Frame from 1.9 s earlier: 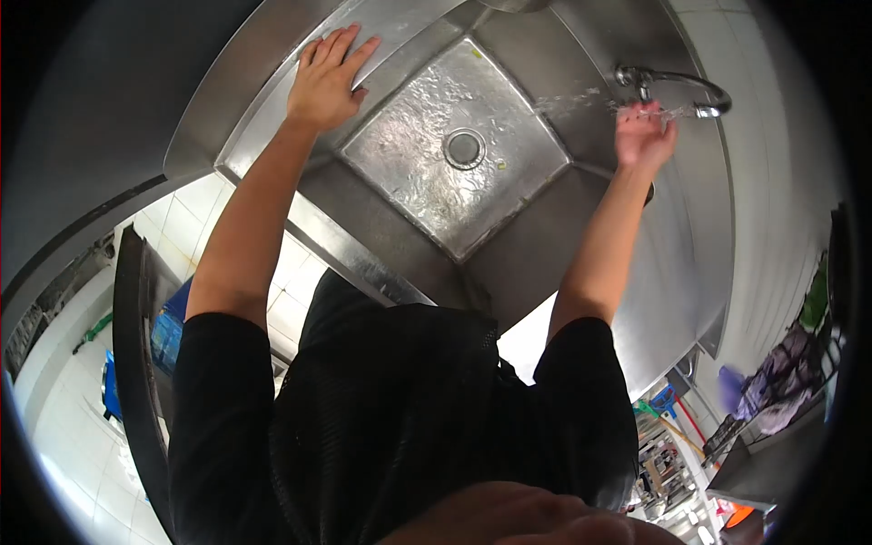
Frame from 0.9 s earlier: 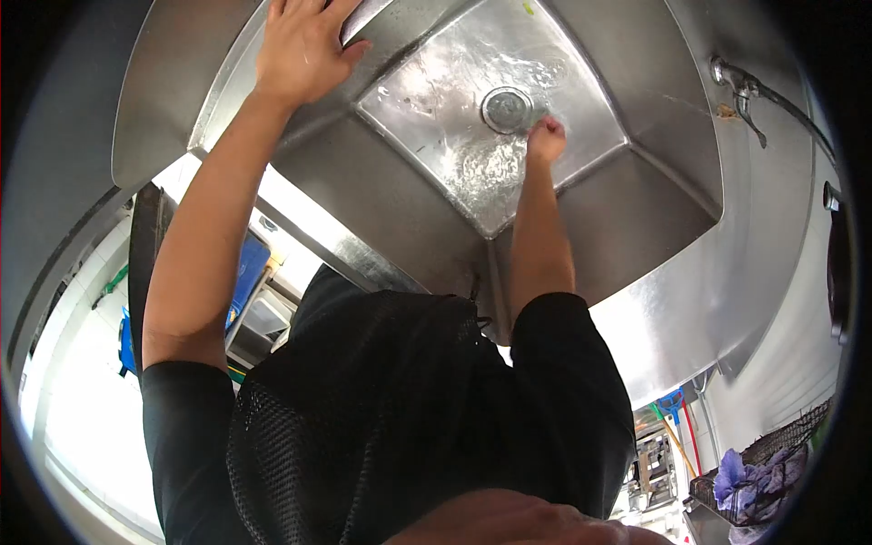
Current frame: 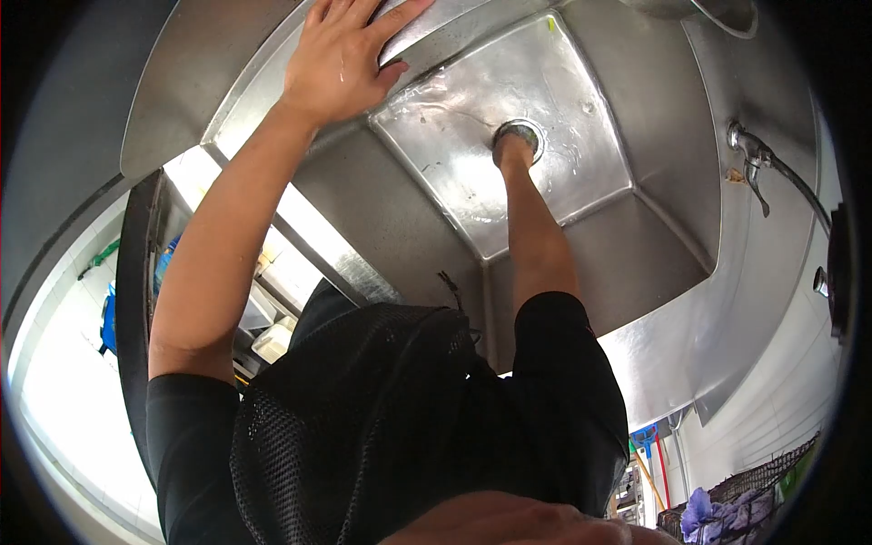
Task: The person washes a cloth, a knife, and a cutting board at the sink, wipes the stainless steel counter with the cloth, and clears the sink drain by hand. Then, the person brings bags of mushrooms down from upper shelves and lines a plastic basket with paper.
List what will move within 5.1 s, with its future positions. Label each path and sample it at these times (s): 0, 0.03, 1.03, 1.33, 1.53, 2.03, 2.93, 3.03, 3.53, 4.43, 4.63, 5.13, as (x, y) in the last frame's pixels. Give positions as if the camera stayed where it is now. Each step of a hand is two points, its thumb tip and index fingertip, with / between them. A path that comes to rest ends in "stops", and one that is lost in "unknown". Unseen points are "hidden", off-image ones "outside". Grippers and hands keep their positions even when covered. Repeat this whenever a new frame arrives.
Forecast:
handful of green vegetable scraps: (526, 133) (526, 133) hidden hidden hidden (581, 84) (475, 82) (453, 98) hidden hidden hidden hidden
right hand: (503, 139)/(506, 140) (504, 139)/(506, 140) (523, 132)/(524, 135) (517, 138)/(515, 142) (517, 137)/(516, 140) (591, 80)/(580, 73) (464, 66)/(461, 68) (436, 94)/(440, 93) (466, 75)/(467, 69) (430, 130)/(430, 125) (439, 177)/(438, 174) (522, 140)/(521, 140)

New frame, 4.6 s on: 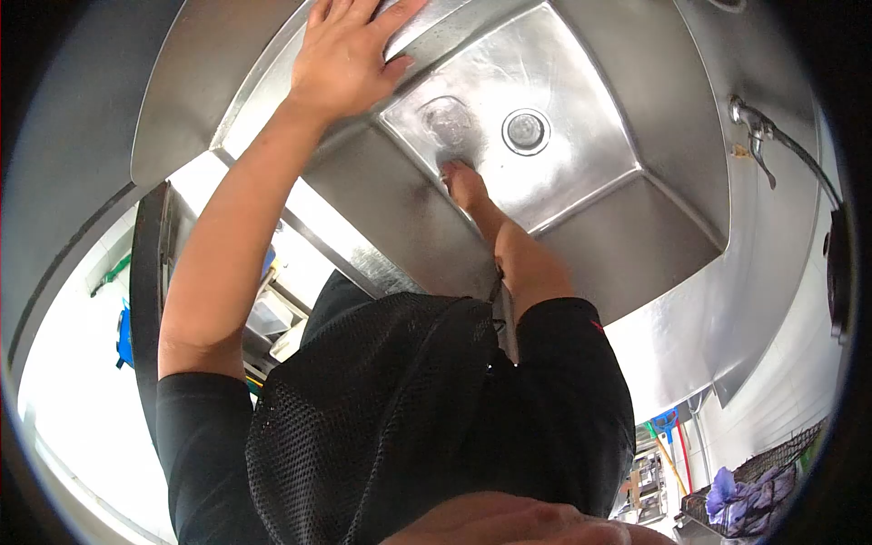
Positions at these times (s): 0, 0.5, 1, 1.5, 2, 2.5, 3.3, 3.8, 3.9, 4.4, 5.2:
left hand: (406, 56)/outside (406, 54)/outside (398, 41)/outside (494, 225)/(515, 202) (533, 338)/(543, 313) (537, 347)/(538, 320) (560, 418)/(578, 415) (546, 355)/(559, 343) (530, 348)/(536, 334) (561, 406)/(573, 403) (499, 201)/(495, 195)
right hand: (448, 170)/(447, 167) (527, 128)/(526, 128) (491, 289)/(497, 281) (567, 485)/(561, 481) (596, 489)/(598, 486) (586, 531)/(585, 530) (528, 447)/(528, 440) (583, 498)/(582, 498) (584, 494)/(584, 492) (585, 465)/(585, 461) (536, 381)/(531, 374)

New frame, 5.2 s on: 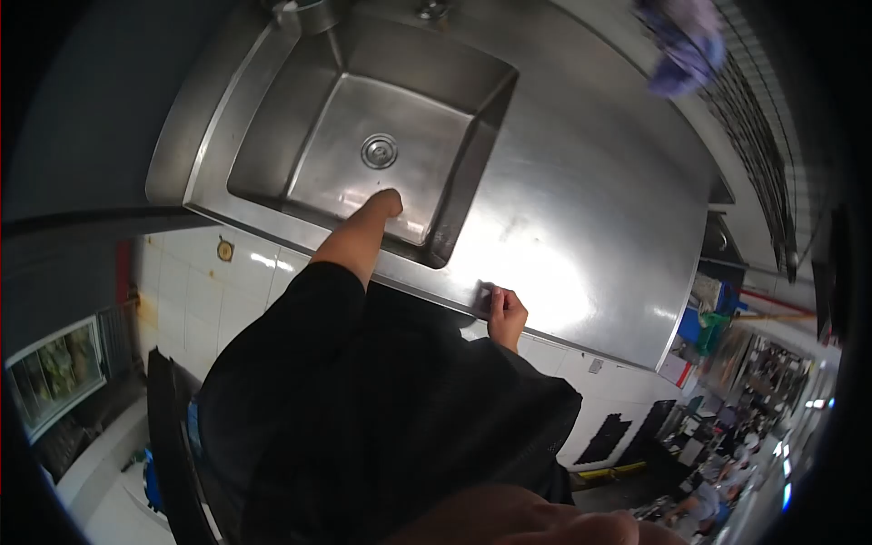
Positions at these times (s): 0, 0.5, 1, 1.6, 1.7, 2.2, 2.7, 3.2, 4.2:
left hand: (392, 203)/(390, 204) (380, 184)/(379, 181) (383, 154)/(382, 159) (371, 147)/(372, 145) (372, 147)/(373, 146) (386, 154)/(385, 158) (372, 128)/(375, 130) (496, 217)/(501, 213) (779, 128)/(791, 99)
right hand: (497, 286)/(495, 291) (490, 302)/(492, 310) (491, 303)/(493, 313) (490, 301)/(492, 315) (490, 302)/(491, 316) (491, 303)/(493, 316) (491, 301)/(492, 314) (527, 284)/(507, 273) (677, 344)/(683, 346)

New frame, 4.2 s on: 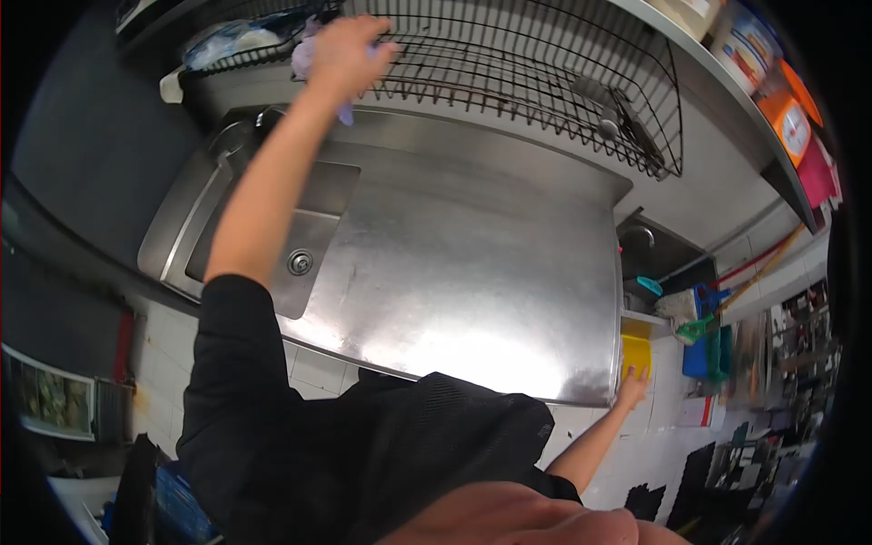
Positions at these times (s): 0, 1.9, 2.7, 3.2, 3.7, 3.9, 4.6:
left hand: (396, 49)/(388, 22) (381, 46)/(355, 49) unknown
right hand: (630, 361)/(645, 362) (474, 474)/(475, 471) (531, 420)/(530, 419) (501, 426)/(499, 429) (515, 403)/(511, 406) (514, 402)/(510, 405) (622, 279)/(625, 263)

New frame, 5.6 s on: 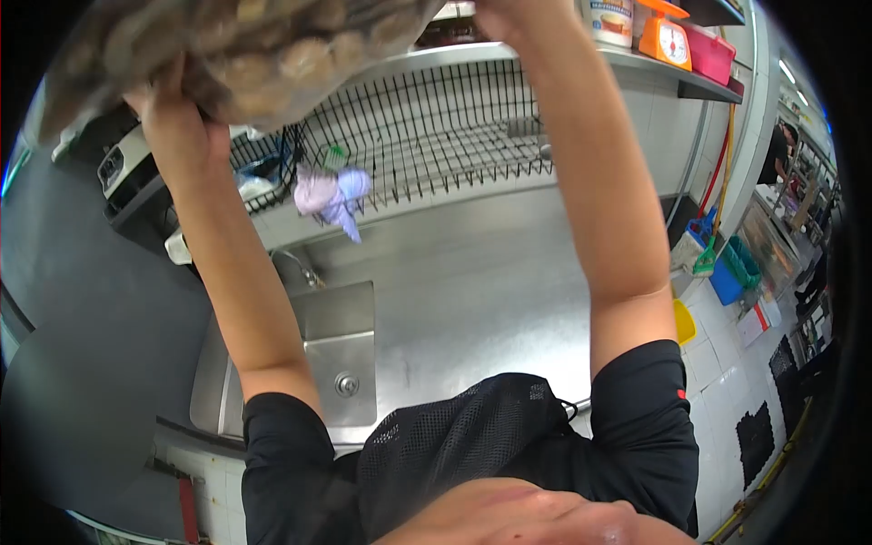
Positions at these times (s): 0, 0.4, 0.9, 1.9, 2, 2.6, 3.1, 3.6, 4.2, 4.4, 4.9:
clear bag of whole mushrooms: (232, 49) (478, 280) (502, 332) (597, 294) stops
left hand: (183, 50)/(152, 45) (422, 315)/(391, 282) (511, 331)/(489, 305) (656, 4)/outside (726, 29)/(726, 12) unknown
right hand: outside (542, 324)/(545, 290) (612, 370)/(603, 348) (740, 270)/(738, 257) (758, 247)/(755, 233) (719, 335)/(716, 339) (718, 331)/(714, 336) (717, 326)/(713, 329) (734, 252)/(729, 248) (738, 253)/(733, 247) (769, 264)/(742, 279)

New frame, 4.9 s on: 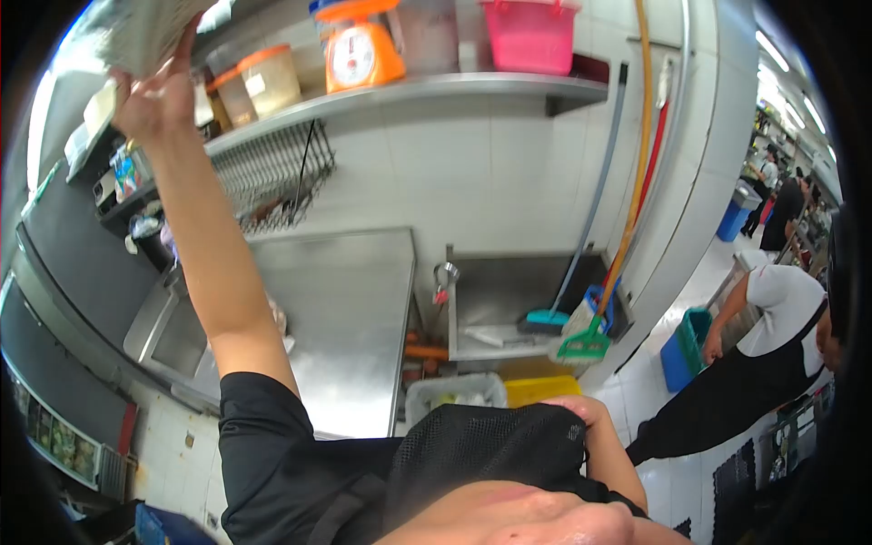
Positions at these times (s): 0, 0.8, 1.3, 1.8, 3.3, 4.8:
white plastic basket of sliced mushrooms: (136, 30) (290, 371) (315, 375) (309, 374) (307, 365) (348, 370)
left hand: (116, 59)/(126, 20) (252, 403)/(248, 389) (275, 419)/(270, 408) (272, 409)/(279, 408) (264, 383)/(268, 370) (166, 335)/(171, 333)
right hand: (578, 402)/(524, 402) outside/(434, 496) outside/(389, 502) (405, 437)/(387, 451) (333, 398)/(360, 382) (353, 390)/(360, 397)

